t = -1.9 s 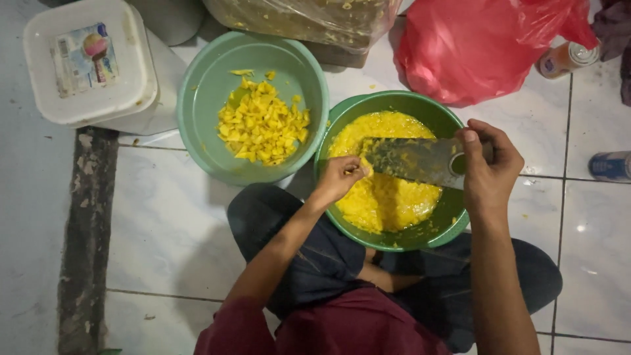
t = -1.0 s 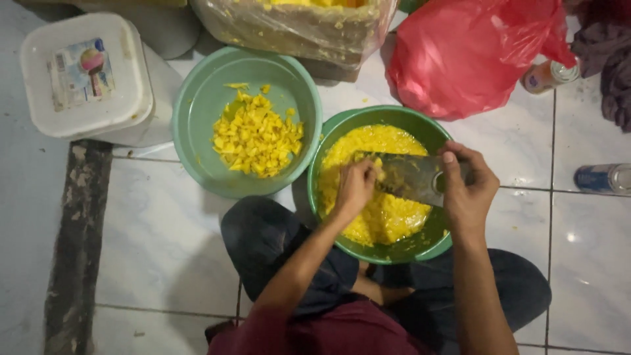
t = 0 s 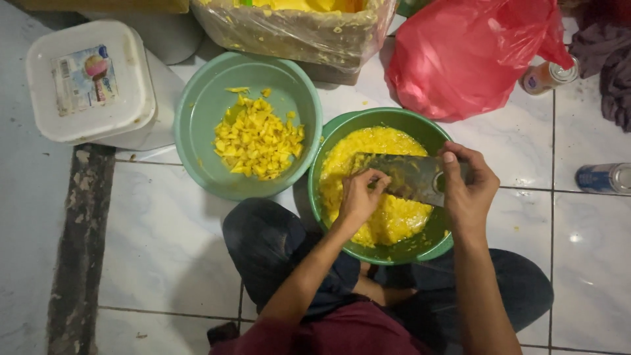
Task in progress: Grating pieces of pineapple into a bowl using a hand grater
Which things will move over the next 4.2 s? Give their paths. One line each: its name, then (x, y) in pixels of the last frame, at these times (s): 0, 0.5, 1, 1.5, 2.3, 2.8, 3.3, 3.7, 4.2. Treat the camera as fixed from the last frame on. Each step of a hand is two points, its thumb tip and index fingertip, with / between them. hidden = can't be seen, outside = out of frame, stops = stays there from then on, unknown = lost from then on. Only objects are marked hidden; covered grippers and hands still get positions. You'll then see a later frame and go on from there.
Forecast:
left hand: (387, 180)/(387, 180) (378, 180)/(381, 181) (252, 144)/(252, 134) (355, 194)/(351, 185) (345, 191)/(346, 189) (375, 170)/(381, 168) (394, 177)/(395, 179) (395, 183)/(396, 182) (257, 147)/(255, 140)
right hand: (444, 157)/(445, 145) (446, 156)/(447, 147) (450, 159)/(452, 149) (459, 161)/(458, 150) (450, 158)/(452, 147) stops

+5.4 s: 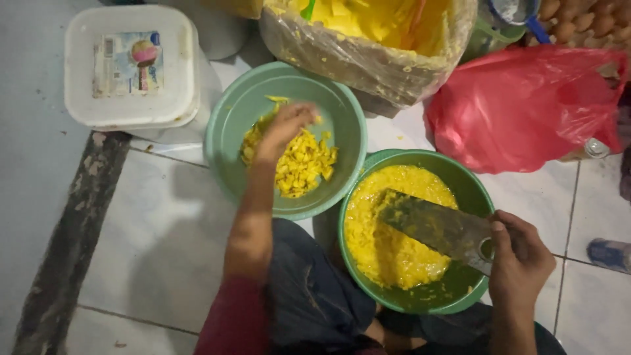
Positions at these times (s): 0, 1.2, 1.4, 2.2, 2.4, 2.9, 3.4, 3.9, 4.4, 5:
left hand: (312, 117)/(317, 109) (266, 150)/(260, 152) (288, 149)/(266, 150) (247, 144)/(253, 140) (262, 142)/(256, 141) (277, 132)/(278, 120) (269, 134)/(268, 120) (265, 120)/(271, 130) (267, 137)/(272, 131) (272, 137)/(276, 121)
right hand: (498, 229)/(501, 215) (492, 223)/(493, 206) (488, 222)/(489, 207) (479, 222)/(482, 204) (484, 224)/(485, 204) (475, 227)/(478, 211) (471, 230)/(476, 214) (476, 234)/(479, 217) (473, 231)/(476, 217) (471, 231)/(475, 219)

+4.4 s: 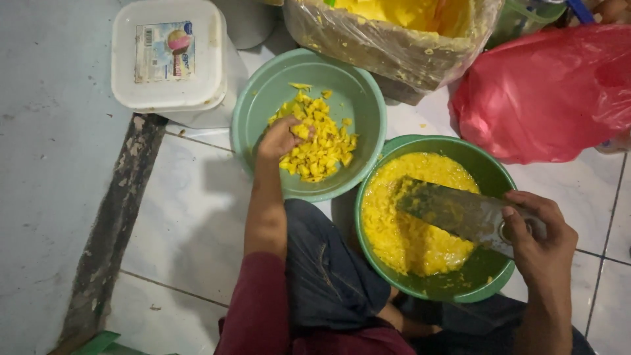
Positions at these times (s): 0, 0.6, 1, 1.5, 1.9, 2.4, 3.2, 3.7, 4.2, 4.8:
handful of yellow pineapple chunks: (301, 130) (306, 120) (308, 116) hidden hidden hidden hidden hidden hidden hidden
left hand: (297, 123)/(302, 117) (302, 123)/(306, 107) (303, 117)/(308, 103) (308, 107)/(312, 103) (332, 126)/(333, 106) (335, 121)/(336, 115) (415, 209)/(420, 210) stops
right hand: (508, 213)/(512, 200) (505, 214)/(510, 201) (503, 213)/(507, 202) (503, 214)/(507, 204) (504, 215)/(507, 206) (501, 214)/(504, 204) (496, 211)/(495, 208) (495, 212)/(494, 209) stops

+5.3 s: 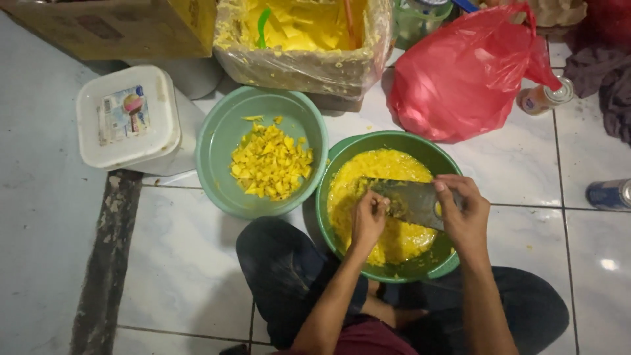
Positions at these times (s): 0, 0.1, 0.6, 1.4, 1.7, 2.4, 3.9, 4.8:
small yellow pineapple piece: (380, 206) (384, 207) (375, 209) (367, 209) (370, 214) (380, 208) (373, 207) (368, 207)
left hand: (384, 197)/(383, 204) (389, 201)/(389, 208) (379, 208)/(378, 207) (376, 208)/(376, 205) (375, 211)/(372, 209) (382, 216)/(379, 199) (372, 204)/(375, 206) (368, 204)/(369, 209)

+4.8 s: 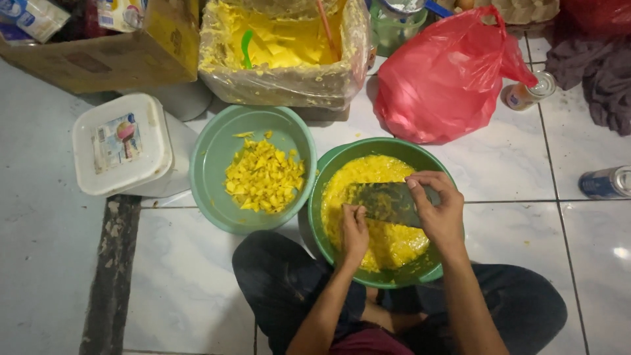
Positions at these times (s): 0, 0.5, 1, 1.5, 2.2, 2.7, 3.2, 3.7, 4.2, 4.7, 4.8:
small yellow pineapple piece: (359, 211) (373, 211) (362, 215) (359, 209) (362, 214) (366, 211) hidden hidden hidden hidden (351, 218)
left hand: (359, 208)/(360, 213) (372, 208)/(374, 215) (366, 210)/(367, 217) (360, 204)/(361, 214) (366, 210)/(365, 215) (355, 212)/(358, 216) (338, 208)/(340, 217) (349, 216)/(351, 218) (345, 219)/(340, 213) (345, 229)/(346, 226) (353, 221)/(353, 213)

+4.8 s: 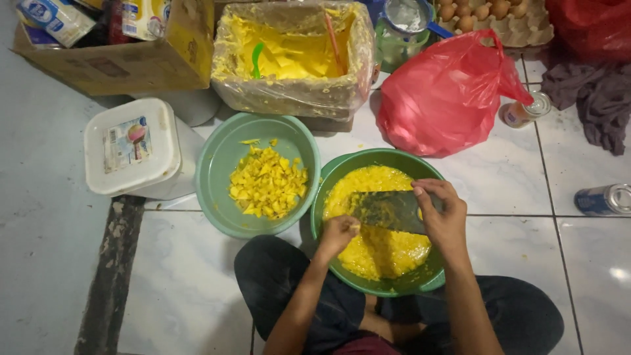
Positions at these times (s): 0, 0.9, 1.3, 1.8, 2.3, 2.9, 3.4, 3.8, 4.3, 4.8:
small yellow pineapple piece: (354, 228) (366, 218) (366, 216) (378, 218) (373, 211) (380, 213) hidden hidden hidden hidden
left hand: (356, 231)/(356, 223) (368, 217)/(370, 219) (373, 212)/(375, 213) (382, 214)/(385, 214) (372, 209)/(375, 212) (383, 211)/(386, 211) (271, 189)/(276, 182) (277, 187)/(274, 196) (274, 191)/(267, 187) (287, 200)/(276, 189)

